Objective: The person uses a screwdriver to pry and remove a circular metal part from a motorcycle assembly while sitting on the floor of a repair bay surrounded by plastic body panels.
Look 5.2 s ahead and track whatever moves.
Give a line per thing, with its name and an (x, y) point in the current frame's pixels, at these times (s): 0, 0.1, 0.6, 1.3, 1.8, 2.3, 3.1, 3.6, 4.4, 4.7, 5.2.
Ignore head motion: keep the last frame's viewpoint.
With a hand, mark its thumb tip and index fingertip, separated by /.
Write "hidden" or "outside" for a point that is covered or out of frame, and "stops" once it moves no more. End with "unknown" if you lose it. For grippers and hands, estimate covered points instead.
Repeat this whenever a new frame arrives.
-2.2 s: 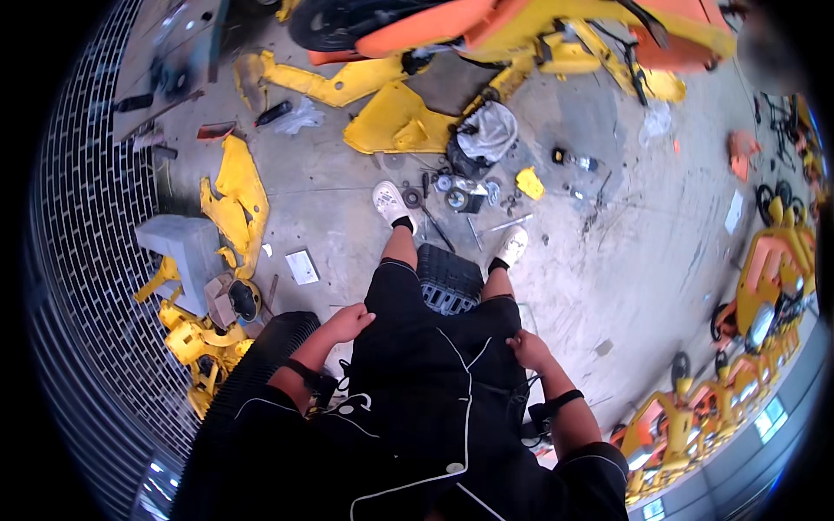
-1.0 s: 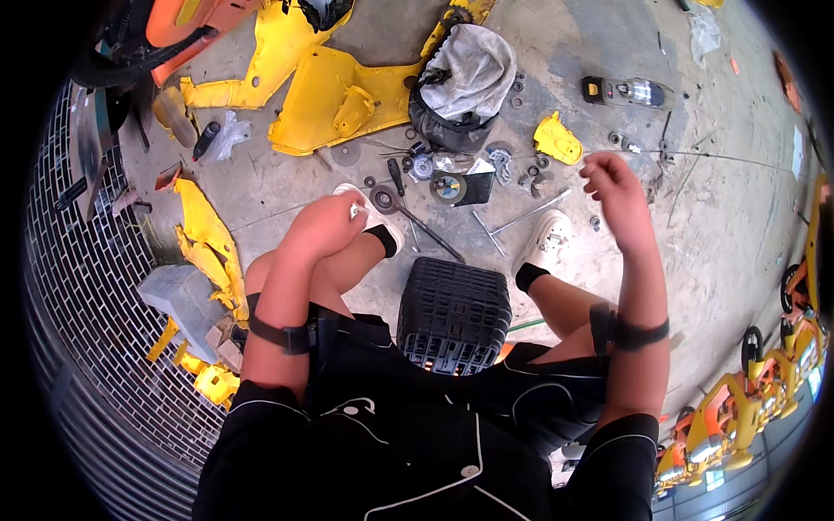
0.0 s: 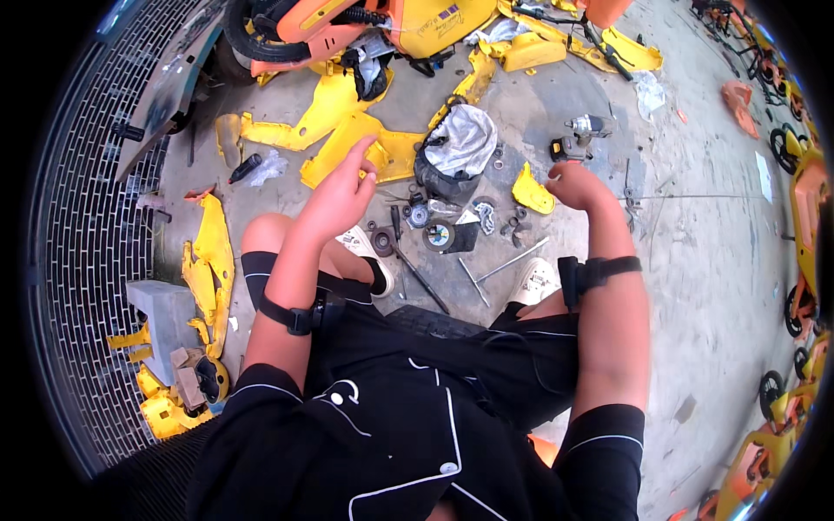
white and black cloth bundle: (456, 152) (456, 152) (456, 152) (456, 152) (456, 152) (461, 154) (444, 99) (245, 186) (260, 240) stops
left hand: (372, 181)/(376, 145) (377, 196)/(386, 171) (404, 164)/(412, 145) (377, 110)/(374, 90) (390, 143)/(387, 125) (406, 147)/(406, 126) (414, 188)/(420, 190) (444, 192)/(456, 178) (418, 223)/(416, 223) (404, 162)/(398, 163) (412, 158)/(406, 157)
right hand: (550, 185)/(551, 175) (524, 161)/(525, 151) (541, 199)/(545, 191) (483, 190)/(482, 193) (449, 206)/(456, 202) (449, 195)/(451, 197) (432, 72)/(441, 74) (213, 154)/(219, 150) (496, 259)/(505, 258) (464, 237)/(476, 243) (489, 237)/(494, 242)

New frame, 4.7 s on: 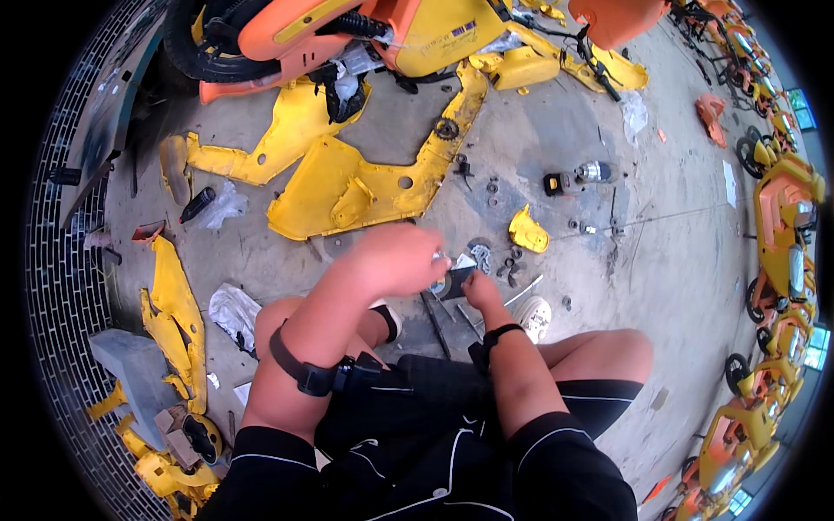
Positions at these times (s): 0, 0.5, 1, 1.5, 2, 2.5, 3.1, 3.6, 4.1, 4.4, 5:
thin grey cable: hidden hidden hidden hidden hidden hidden hidden hidden hidden (436, 256) (439, 221)
left hand: (442, 262)/(427, 254) (448, 253)/(433, 243) (431, 214)/(412, 203) (439, 218)/(420, 203) (438, 219)/(420, 203) (427, 226)/(411, 210) (431, 229)/(418, 214) (452, 231)/(436, 216) (442, 221)/(428, 205) (435, 221)/(420, 205) (448, 216)/(434, 201)
right hand: (458, 280)/(470, 284) (484, 278)/(487, 281) (475, 281)/(477, 282) (473, 294)/(472, 293) (457, 300)/(457, 299) (442, 283)/(450, 268) (433, 260)/(442, 252) (440, 265)/(443, 256) (436, 277)/(435, 268) (451, 249)/(443, 244) (465, 218)/(456, 206)

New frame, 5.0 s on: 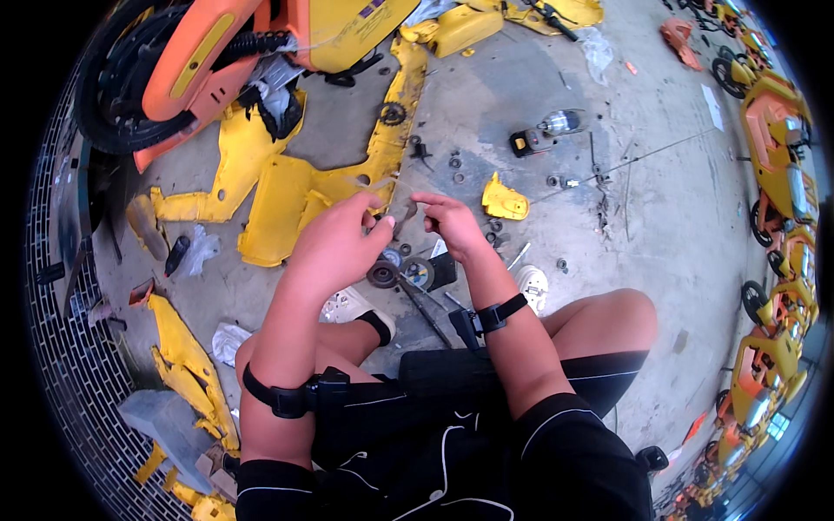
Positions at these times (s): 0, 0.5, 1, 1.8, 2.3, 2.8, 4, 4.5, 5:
thin grey cable: (407, 214) (634, 185) (646, 237) (655, 307) (655, 307) (655, 307) hidden hidden hidden
left hand: (389, 224)/(375, 209) (406, 226)/(390, 207) (435, 243)/(418, 220) (428, 234)/(420, 208) (484, 264)/(460, 165) (436, 249)/(404, 153) (327, 225)/(309, 190) (337, 201)/(321, 174) (323, 219)/(311, 187)
right hand: (426, 209)/(414, 198) (688, 205)/(687, 195) (704, 279)/(699, 279) (631, 154)/(618, 153) (541, 180)/(538, 184) (539, 222)/(537, 203) (398, 267)/(400, 262) (376, 284)/(376, 274) (405, 250)/(416, 236)

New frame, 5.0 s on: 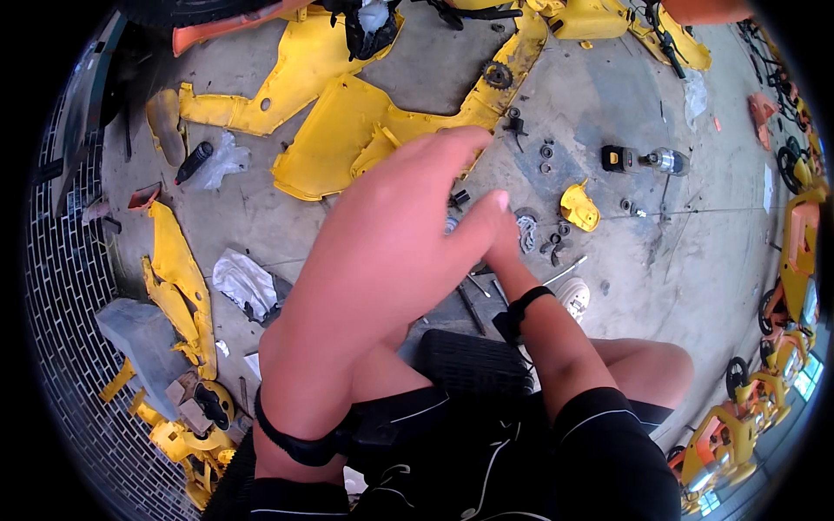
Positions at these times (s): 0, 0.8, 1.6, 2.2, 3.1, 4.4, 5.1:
large L-shaped yellow body panel: (380, 130) (380, 130) (380, 130) (423, 176) (454, 207) (468, 202) (468, 202)
black-handled screwdriver: hidden (521, 233) (508, 225) hidden hidden (586, 252) (574, 219)
small yellow plastic cover: (579, 207) (579, 207) (579, 207) (579, 207) (579, 207) (608, 232) (651, 283)
left hand: (491, 200)/(474, 143) (527, 194)/(509, 141) (437, 98)/(427, 77) (381, 126)/(376, 106) (404, 165)/(390, 134) (453, 181)/(438, 140) (481, 194)/(466, 151)
right hand: (470, 225)/(486, 214) (510, 246)/(514, 224) (519, 255)/(518, 234) (509, 231)/(515, 225) (525, 292)/(524, 287) (580, 258)/(577, 255) (572, 242)/(581, 230)

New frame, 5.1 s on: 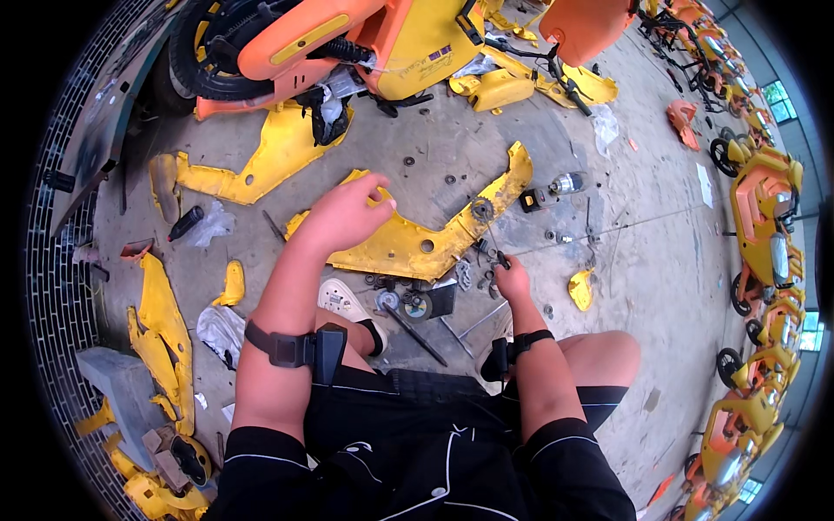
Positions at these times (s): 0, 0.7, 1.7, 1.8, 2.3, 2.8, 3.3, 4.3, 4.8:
black-handled screwdriver: (496, 249) (484, 256) (483, 252) (483, 254) (493, 253) (486, 265) (437, 289) (446, 276) (408, 130)
round toothed metal gear: (482, 208) (482, 208) (482, 208) (487, 207) (478, 177) (446, 173) stops
left hand: (390, 205)/(382, 186) (402, 209)/(396, 189) (426, 208)/(422, 188) (424, 210)/(420, 189) (439, 215)/(436, 192) (444, 215)/(440, 187) (434, 213)/(432, 188) (434, 209)/(431, 183) (406, 164)/(390, 154)
right hand: (498, 267)/(506, 257) (485, 278)/(486, 278) (482, 266)/(481, 263) (476, 270)/(476, 266) (479, 280)/(479, 272) (486, 284)/(494, 274) (449, 296)/(448, 291) (444, 288)/(451, 281) (432, 184)/(439, 154)

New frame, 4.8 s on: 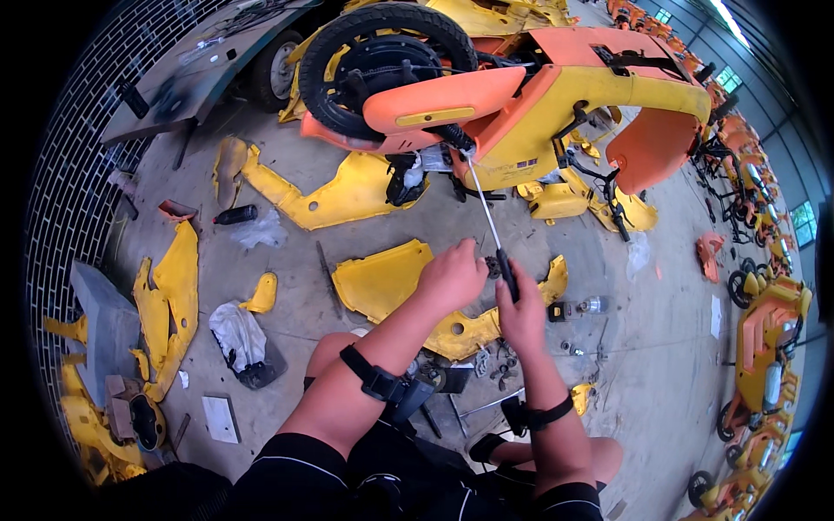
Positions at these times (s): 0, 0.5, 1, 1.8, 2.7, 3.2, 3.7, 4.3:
black-handled screwdriver: (494, 234) (450, 173) (435, 155) (388, 65) (396, 162) (391, 57) (377, 54) (406, 175)
left hand: (484, 263)/(470, 248) (468, 204)/(488, 209) (442, 189)/(468, 188) (439, 207)/(464, 219) (396, 229)/(404, 219) (393, 226)/(398, 220) (395, 229)/(397, 224) (402, 228)/(405, 222)
right hand: (500, 287)/(512, 263) (477, 238)/(477, 205) (459, 205)/(452, 173) outside (391, 206)/(400, 221) (383, 31)/(390, 17) outside (412, 213)/(420, 201)

